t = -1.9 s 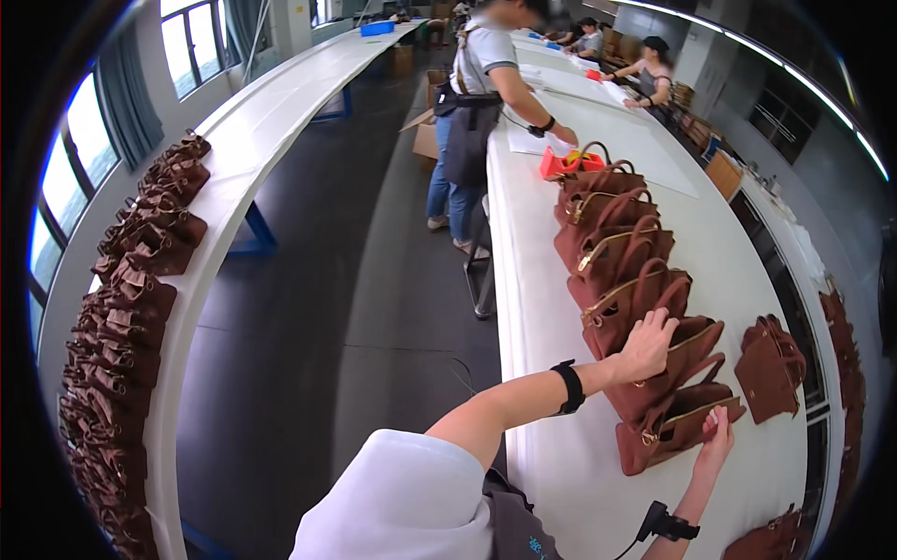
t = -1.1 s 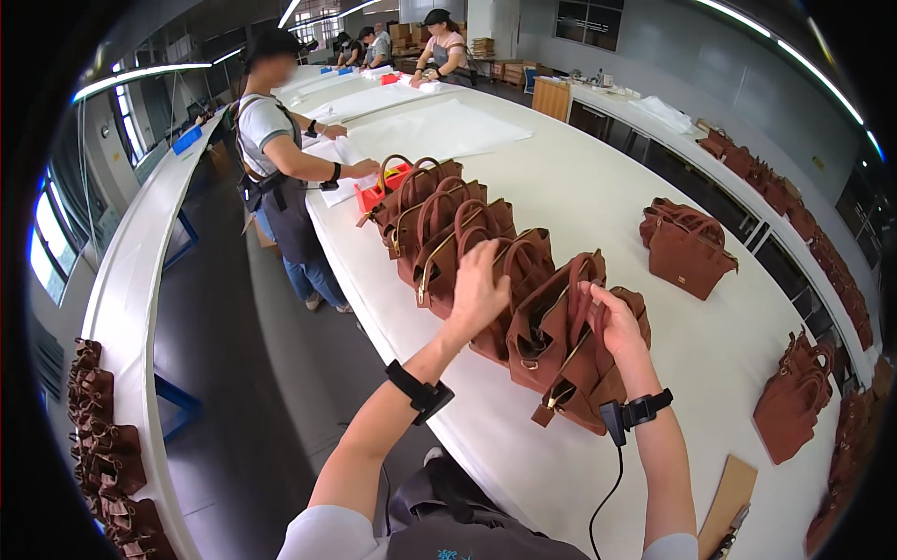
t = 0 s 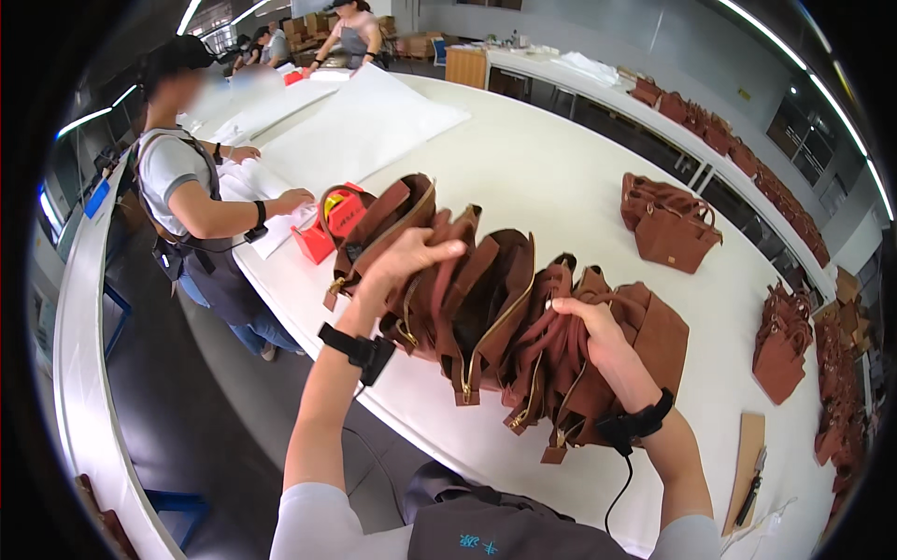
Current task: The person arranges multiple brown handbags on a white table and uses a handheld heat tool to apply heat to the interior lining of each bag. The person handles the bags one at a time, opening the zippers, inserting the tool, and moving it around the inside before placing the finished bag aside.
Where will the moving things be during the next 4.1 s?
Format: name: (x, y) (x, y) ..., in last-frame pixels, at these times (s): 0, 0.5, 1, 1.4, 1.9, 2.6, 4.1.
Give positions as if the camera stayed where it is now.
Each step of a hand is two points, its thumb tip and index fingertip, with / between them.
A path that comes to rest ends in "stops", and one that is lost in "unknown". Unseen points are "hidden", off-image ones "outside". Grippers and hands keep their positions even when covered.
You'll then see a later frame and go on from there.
large bunch of brown handbags: (498, 315) (515, 398) (352, 516) (191, 527) (136, 500) (83, 446) (88, 461)
left hand: (464, 247)/(447, 251) (513, 409)/(492, 373) (366, 530)/(344, 504) (209, 529)/(192, 512) (143, 497)/(141, 495) (82, 441)/(83, 441) unknown
right hand: (558, 306)/(557, 303) (535, 379)/(530, 371) (355, 510)/(345, 489) (191, 511)/(183, 487) (132, 483)/(133, 474) (79, 431)/(80, 428) unknown

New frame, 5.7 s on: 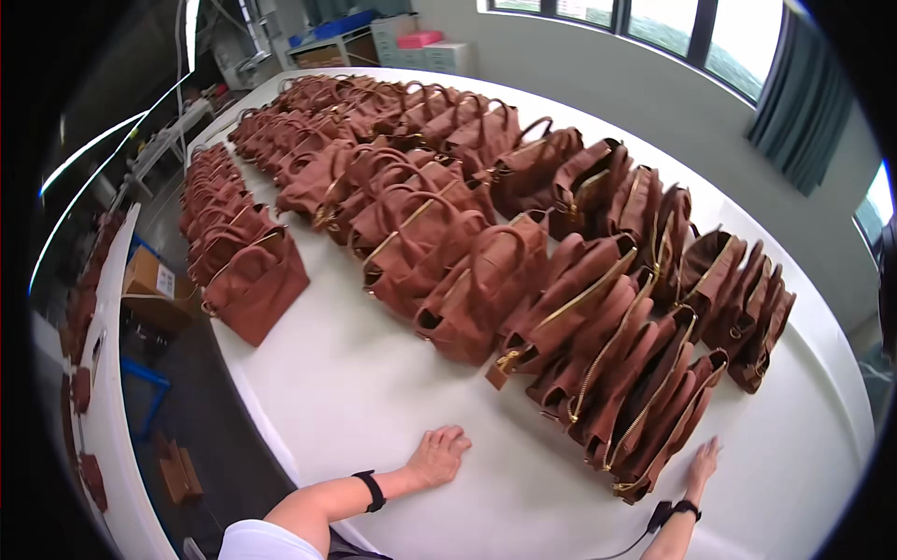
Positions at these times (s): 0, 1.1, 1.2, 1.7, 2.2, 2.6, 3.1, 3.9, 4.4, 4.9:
brown handbag: hidden hidden hidden hidden hidden (75, 402) (75, 402) (75, 402) (82, 409) (89, 416)
brown handbag: hidden hidden hidden hidden hidden (72, 402) (72, 402) (72, 402) (79, 409) (85, 415)
left hand: (450, 456)/(460, 443) (197, 480)/(198, 476) (192, 484)/(194, 481) (209, 504)/(212, 503) (107, 409)/(108, 408) (104, 417)/(104, 416) (106, 427)/(106, 432) stops
right hand: (699, 443)/(710, 433) (255, 418)/(249, 388) (240, 397)/(234, 373) (138, 374)/(133, 372) (144, 366)/(146, 365) (110, 344)/(110, 345) (74, 374)/(73, 375) (74, 381)/(75, 377) (76, 396)/(75, 399) (80, 403)/(81, 407)

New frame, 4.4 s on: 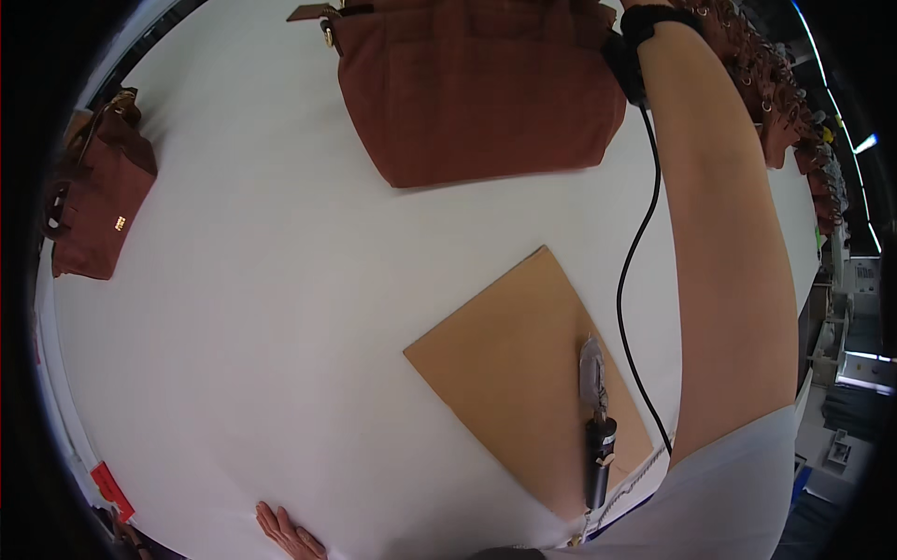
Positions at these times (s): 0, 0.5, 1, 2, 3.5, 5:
small bunch of brown handbags: (101, 189) (101, 189) (101, 189) (101, 189) (101, 189) (129, 392)
brown handbag: (476, 95) (342, 282) (280, 384) stops
brown handbag: (421, 81) (364, 179) (297, 231) stops
brown handbag: (438, 23) (383, 105) (340, 120) stops
black-handled heat tool: (598, 427) (598, 427) (598, 427) (655, 424) (633, 378) (633, 378)
brown cardboard sheet: (530, 378) (530, 378) (530, 378) (586, 343) (603, 362) (603, 362)
left hand: (301, 530)/(278, 507) (295, 517)/(271, 494) (299, 503)/(281, 482) (517, 335)/(505, 298) (104, 360)/(80, 332) (90, 429)/(81, 405)
right hand: outside (477, 66)/(455, 46) unknown

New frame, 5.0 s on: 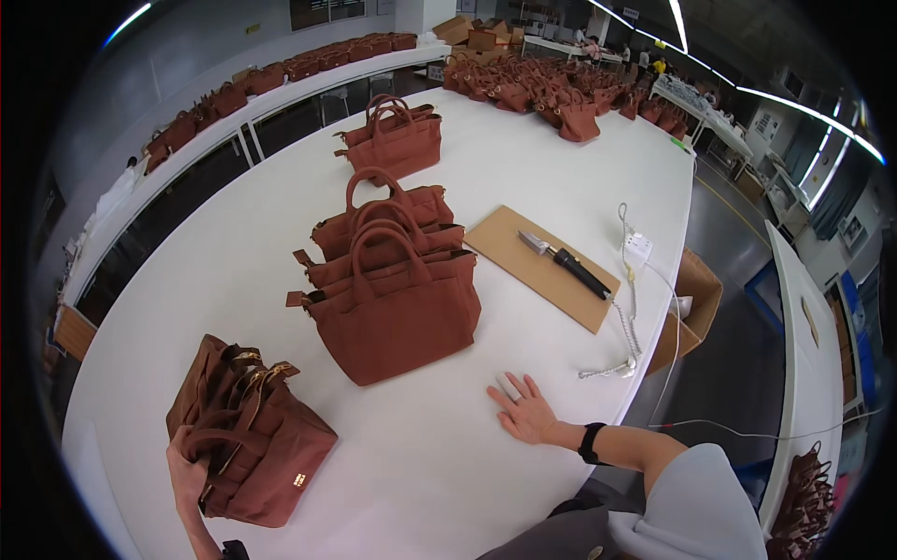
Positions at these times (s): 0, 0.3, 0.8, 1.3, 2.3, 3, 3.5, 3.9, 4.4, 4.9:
brown handbag: (397, 322) (397, 322) (397, 322) (416, 340) (521, 485) stops
brown handbag: (385, 262) (385, 262) (385, 262) (385, 282) (477, 437) stops
brown handbag: (383, 221) (383, 221) (371, 226) (365, 245) (441, 405) (433, 381) (432, 382) (431, 373) (430, 368) (416, 348)
left hand: (204, 459)/(199, 432) (230, 498)/(182, 452) (380, 375)/(354, 338) (385, 307)/(350, 280) (473, 334)/(472, 316) (472, 321)/(459, 322) (460, 345)/(448, 328) (446, 336)/(431, 326) (338, 446)/(319, 438) (518, 388)/(524, 383)
right hand: (500, 414)/(491, 387) (452, 354)/(441, 331) (392, 198)/(404, 175) (378, 219)/(367, 220) (489, 407)/(468, 386) (463, 320)/(458, 323) (474, 319)/(477, 319) (454, 334)/(461, 318) (479, 308)/(486, 314) (534, 369)/(526, 357)

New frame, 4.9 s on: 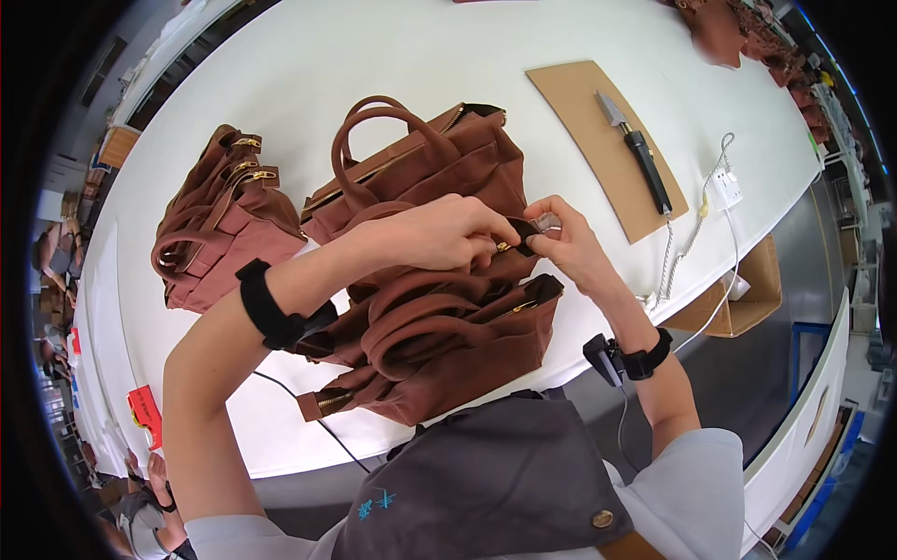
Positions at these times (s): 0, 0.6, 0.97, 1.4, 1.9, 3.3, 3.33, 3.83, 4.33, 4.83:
brown handbag: (448, 361) (448, 361) (448, 361) (448, 361) (484, 366) (464, 385) (466, 382) (465, 379) (489, 350) (488, 346)
brown handbag: (428, 287) (420, 288) (412, 283) (431, 270) (409, 286) stops
left hand: (484, 247)/(499, 246) (469, 242)/(472, 238) (434, 257)/(450, 242) (330, 319)/(351, 300) (431, 378)/(468, 342) (509, 351)/(533, 329) (512, 350)/(535, 330) (509, 371)/(518, 363) (336, 449)/(343, 445) (207, 283)/(182, 265)
right hand: (527, 237)/(526, 219) (528, 234)/(527, 218) (507, 214)/(512, 207) (508, 223)/(516, 230) (549, 314)/(547, 293) (556, 325)/(547, 304) (556, 325)/(548, 304) (548, 308)/(550, 292) (610, 254)/(617, 245) (333, 244)/(334, 206)

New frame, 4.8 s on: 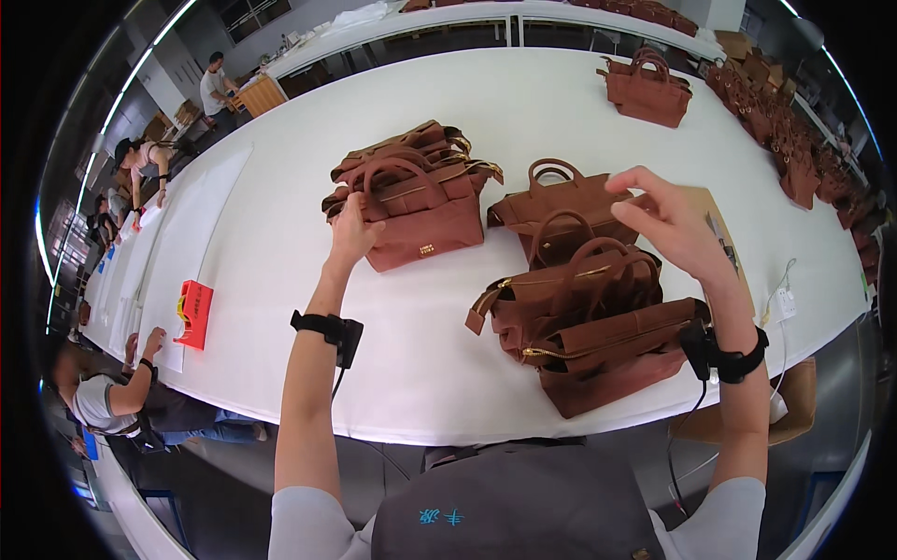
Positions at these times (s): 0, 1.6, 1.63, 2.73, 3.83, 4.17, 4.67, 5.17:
small bunch of brown handbags: (413, 196) (369, 199) (370, 199) (376, 200) (398, 207) (422, 199) (459, 152) (465, 176)
brown handbag: (617, 357) (617, 357) (617, 357) (617, 357) (617, 357) (622, 380) (617, 362) (614, 337)
left hand: (380, 222)/(365, 194) (335, 165)/(345, 170) (343, 166)/(351, 170) (364, 171)/(376, 176) (405, 175)/(404, 191) (430, 158)/(419, 164) (434, 153)/(438, 119) (593, 398)/(608, 397)
right hand: (621, 209)/(618, 195) (383, 174)/(417, 140) (382, 176)/(414, 139) (419, 165)/(444, 138) (732, 272)/(739, 253) (699, 331)/(710, 316) (661, 252)/(675, 251) (794, 74)/(775, 58)

